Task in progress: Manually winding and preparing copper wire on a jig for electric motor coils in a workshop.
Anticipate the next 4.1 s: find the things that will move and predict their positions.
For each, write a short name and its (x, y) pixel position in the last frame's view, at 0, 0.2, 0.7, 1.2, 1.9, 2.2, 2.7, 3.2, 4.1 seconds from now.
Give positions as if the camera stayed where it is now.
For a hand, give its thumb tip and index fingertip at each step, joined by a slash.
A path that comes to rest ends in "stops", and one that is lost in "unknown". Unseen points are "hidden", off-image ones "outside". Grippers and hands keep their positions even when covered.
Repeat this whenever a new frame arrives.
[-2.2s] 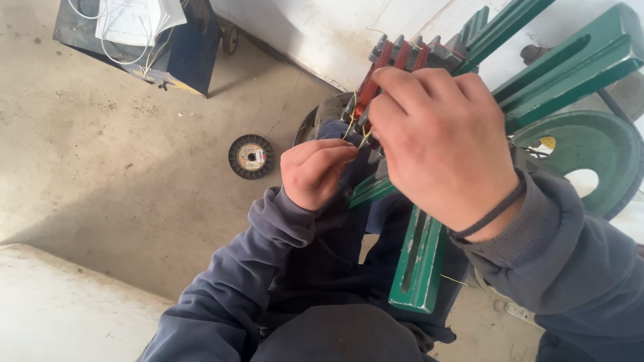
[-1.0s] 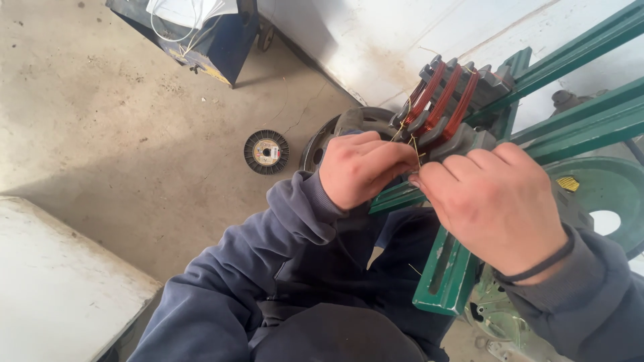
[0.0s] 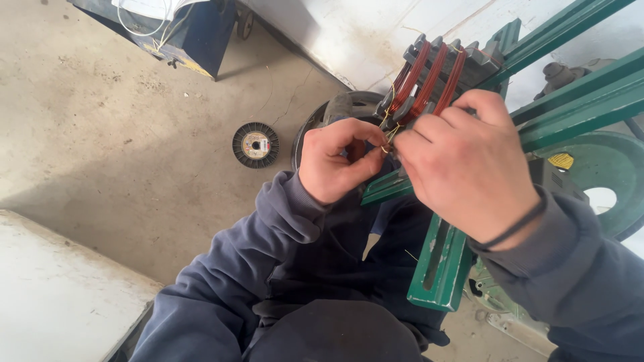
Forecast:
short yellow tie string: (389, 139) (384, 141) (386, 135) (398, 122) (440, 123) stops
short yellow tie string: hidden hidden hidden hidden (406, 262) (406, 262) (405, 265) (365, 226) (324, 116)
left hand: (378, 153)/(378, 143) (373, 149)/(375, 143) (379, 167)/(381, 155) (372, 159)/(380, 148) (348, 206)/(349, 195) (421, 285)/(425, 270) (483, 307)/(489, 289) (399, 245)/(400, 241) (353, 146)/(351, 140)
right hand: (404, 152)/(412, 154) (398, 131)/(409, 142) (405, 145)/(410, 149) (437, 105)/(449, 128) (532, 263)/(542, 260) (508, 297)/(512, 293) (484, 301)/(493, 299) (477, 313)/(488, 308) (405, 311)/(420, 314)

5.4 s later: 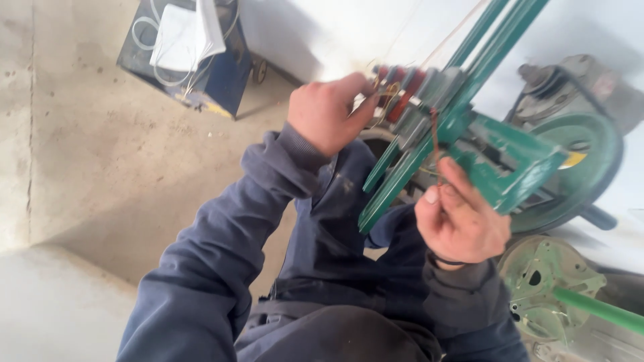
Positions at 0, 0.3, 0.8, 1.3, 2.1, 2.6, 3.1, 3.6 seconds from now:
short yellow tie string: (376, 95) (366, 94) (365, 99) (366, 106) (365, 109) (365, 111) (377, 121) hidden
copper wire hook: (436, 141) (426, 136) (427, 141) (419, 142) (403, 138) (409, 142) (415, 146) (406, 158)
left hand: (375, 98)/(370, 92) (375, 94)/(366, 92) (383, 95)/(375, 93) (384, 103)/(383, 96) (384, 103)/(384, 97) (389, 111)/(391, 95) (396, 119)/(412, 104) (387, 128)/(410, 113)
right hand: (430, 183)/(448, 186) (422, 160)/(435, 163) (423, 163)/(440, 164) (408, 168)/(426, 169) (392, 154)/(409, 154) (401, 159)/(417, 158) (405, 166)/(423, 166) (396, 186)/(412, 183)

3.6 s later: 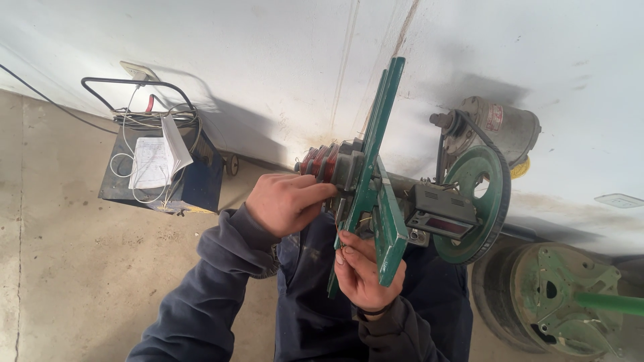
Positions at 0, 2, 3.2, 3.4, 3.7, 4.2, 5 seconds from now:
left hand: (319, 203)/(331, 188) (316, 195)/(312, 191) (311, 219)/(312, 206) (315, 215)/(313, 212) (314, 194)/(318, 199) (330, 200)/(331, 190) (313, 195)/(313, 188)
right hand: (340, 251)/(347, 248) (427, 243)/(427, 219) (341, 186)/(341, 177) (345, 184)/(339, 177) (339, 191)/(333, 185) (329, 194)/(323, 185) (322, 191)/(322, 180)

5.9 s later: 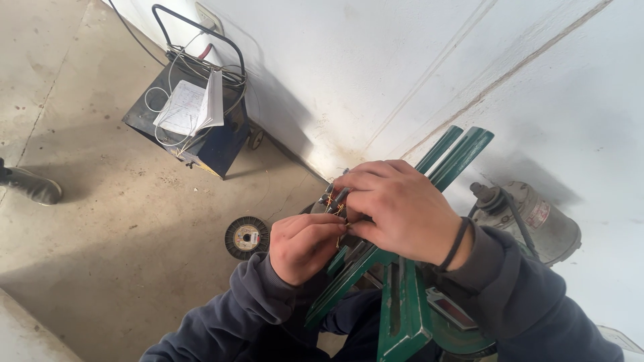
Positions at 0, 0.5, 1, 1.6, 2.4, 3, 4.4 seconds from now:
short yellow tie string: (342, 233) (345, 234) (343, 227) (346, 222) (341, 213) (345, 228) (337, 228)
left hand: (337, 235)/(341, 228) (336, 240)/(341, 234) (337, 231)/(338, 227) (336, 230)/(336, 227) (333, 224)/(334, 216) (336, 233)/(340, 225) (334, 238)/(337, 231)
right hand: (351, 226)/(359, 220) (359, 238)/(368, 229) (361, 233)/(355, 215) (351, 229)/(348, 205) (349, 224)/(349, 205) (358, 229)/(362, 219) (355, 216)/(351, 202)

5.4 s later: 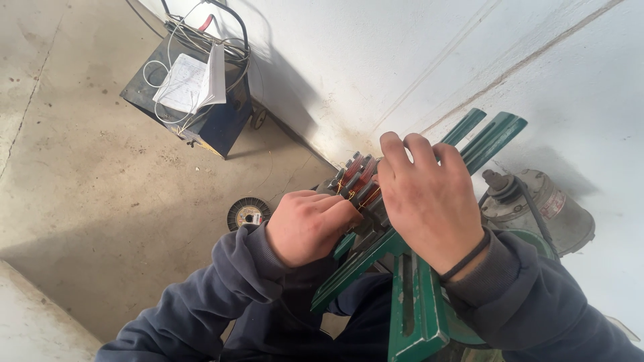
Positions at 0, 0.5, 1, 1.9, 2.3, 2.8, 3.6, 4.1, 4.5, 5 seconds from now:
short yellow tie string: (366, 202) (354, 201) (354, 205) (347, 220) (349, 210) (347, 205) (356, 203) (362, 199) (357, 205) (357, 205)
left hand: (342, 227)/(352, 222) (351, 208)/(350, 185) (352, 211)/(351, 198) (348, 223)/(347, 213) (342, 220)/(342, 212) (341, 217)/(336, 208) (341, 218)/(347, 216) (332, 233)/(340, 228) (327, 328)/(337, 308) outside
right hand: (391, 177)/(394, 167) (365, 194)/(384, 181) (357, 213)/(380, 195) (356, 212)/(359, 191) (363, 215)/(364, 205) (365, 213)/(361, 201) (364, 194)/(364, 179) (381, 170)/(386, 153) (373, 172)/(373, 151) outside

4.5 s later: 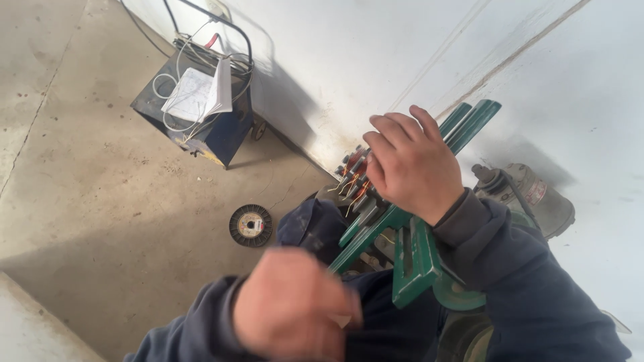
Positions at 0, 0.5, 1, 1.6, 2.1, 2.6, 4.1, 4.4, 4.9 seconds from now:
green winding jig with copper coils: (404, 196) (401, 202) (401, 202) (401, 202) (386, 202) (382, 197) (383, 181) stops
copper wire hook: hidden hidden outside (400, 326) hidden hidden hidden hidden hidden
left hand: (337, 296)/(347, 274) outside outside/(348, 361) (302, 299)/(311, 285) (320, 273)/(320, 238) (326, 279)/(328, 243) (336, 246)/(330, 243) (335, 243)/(325, 241) (324, 236)/(316, 237)
right hand: (374, 160)/(373, 141) (508, 356)/(498, 335) (401, 358)/(370, 352) (406, 339)/(395, 342) (411, 269)/(417, 268) (423, 267)/(434, 260) (417, 251)/(420, 246) (448, 259)/(453, 255) (443, 241)/(439, 237)

